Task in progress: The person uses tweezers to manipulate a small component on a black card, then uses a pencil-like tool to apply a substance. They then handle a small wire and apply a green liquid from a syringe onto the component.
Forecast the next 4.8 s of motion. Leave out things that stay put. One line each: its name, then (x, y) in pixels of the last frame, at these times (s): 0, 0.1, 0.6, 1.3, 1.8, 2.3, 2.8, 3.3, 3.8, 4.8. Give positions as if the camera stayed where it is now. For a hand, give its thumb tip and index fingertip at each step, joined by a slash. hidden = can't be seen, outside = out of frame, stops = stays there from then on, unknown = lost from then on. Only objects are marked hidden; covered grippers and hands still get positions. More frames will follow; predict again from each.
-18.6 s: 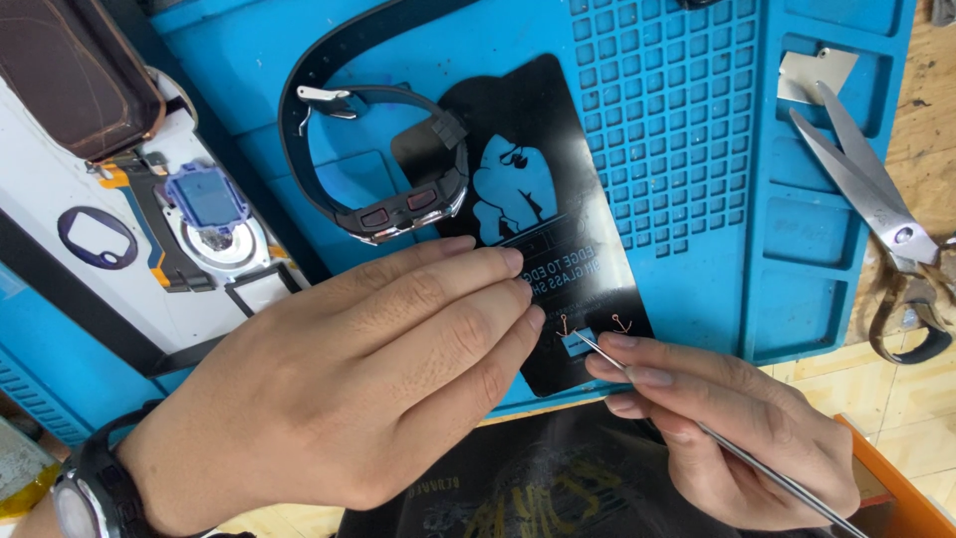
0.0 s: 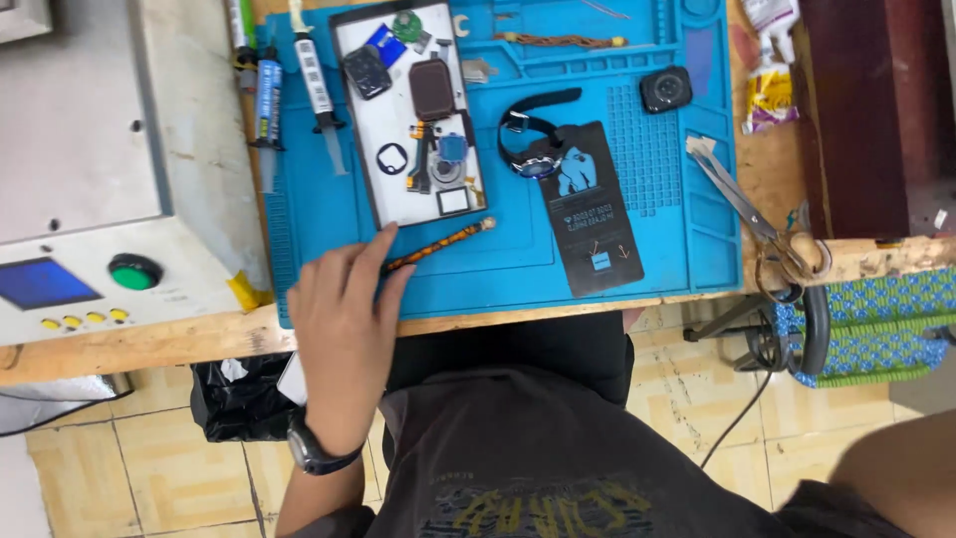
orange patterned pencil-like blade tool: (436, 247) (435, 246) (628, 366) (642, 336) (629, 334) (624, 339) (620, 339) (618, 342) (620, 345) (688, 337)
tiny copper anchor-shaped component: (595, 248) (595, 248) (595, 248) (595, 248) (595, 248) (582, 251) (580, 250) (580, 253) (581, 253) (614, 262)
left hand: (410, 266)/(393, 230) (403, 265)/(403, 237) (571, 352)/(580, 348) (597, 277)/(586, 206) (588, 266)/(578, 204) (585, 258)/(578, 206) (583, 260)/(576, 205) (580, 265)/(575, 205) (583, 264)/(575, 205) (592, 253)/(604, 224)
right hand: (861, 307)/(850, 303) (759, 342)/(741, 334) (598, 375)/(560, 342) (612, 327)/(620, 301) (604, 325)/(613, 300) (597, 326)/(608, 304) (591, 326)/(607, 303) (590, 327)/(603, 306) (591, 326)/(607, 302) (647, 326)/(650, 305)

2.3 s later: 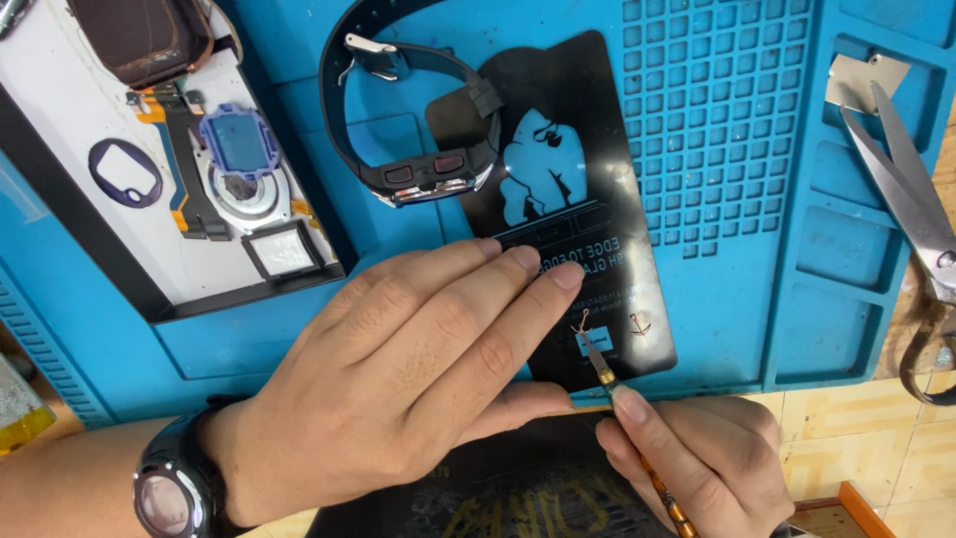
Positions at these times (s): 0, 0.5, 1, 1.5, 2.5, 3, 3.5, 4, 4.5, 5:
orange patterned pencil-like blade tool: (651, 468) (644, 469) (639, 469) (642, 472) (781, 516) outside outside outside outside outside
tiny copper anchor-shaped component: (581, 323) (576, 322) (577, 325) (579, 317) (644, 392) outside outside outside outside outside
left hand: (578, 401)/(569, 273) (575, 400)/(564, 270) (570, 401)/(560, 269) (575, 399)/(560, 269) (595, 390)/(627, 352) outside/(555, 486) (493, 523)/(528, 473) outside outside outside
right hand: (606, 415)/(627, 398) (596, 416)/(625, 399) (594, 416)/(618, 395) (597, 409)/(626, 385) (697, 468)/(707, 427) outside/(666, 537) outside outside outside outside

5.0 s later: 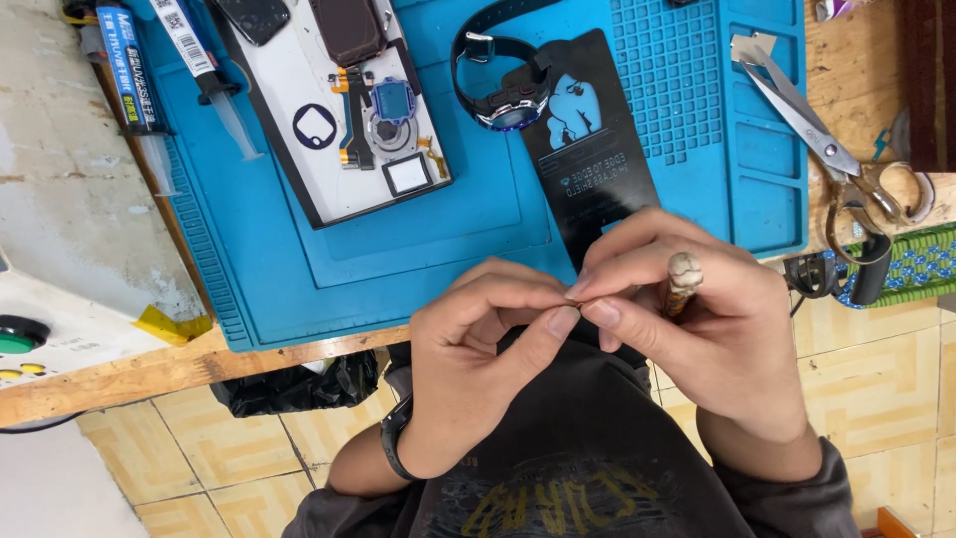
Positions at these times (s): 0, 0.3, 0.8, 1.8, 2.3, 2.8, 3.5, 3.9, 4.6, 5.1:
orange patterned pencil-like blade tool: (677, 296) (671, 293) (674, 292) (684, 276) (721, 342) (713, 340) (692, 325) (683, 309) (669, 283) (688, 334)
tiny copper anchor-shaped component: (577, 303) (575, 302) (581, 296) (588, 292) (618, 296) (612, 290) (605, 290) (608, 287) (624, 248) hidden
left hand: (567, 315)/(568, 301) (572, 315)/(568, 301) (567, 306)/(560, 296) (569, 305)/(568, 296) (607, 300)/(611, 292) (602, 300)/(607, 293) (578, 289)/(600, 294) (571, 286)/(597, 289) (579, 199)/(615, 193) (593, 232)/(647, 217)
right hand: (586, 305)/(579, 294) (582, 303)/(571, 287) (584, 302)/(570, 281) (608, 284)/(586, 272) (626, 315)/(638, 298) (628, 309)/(630, 291) (620, 305)/(621, 286) (625, 297)/(623, 282) (670, 245)/(643, 246) (681, 276)/(650, 264)

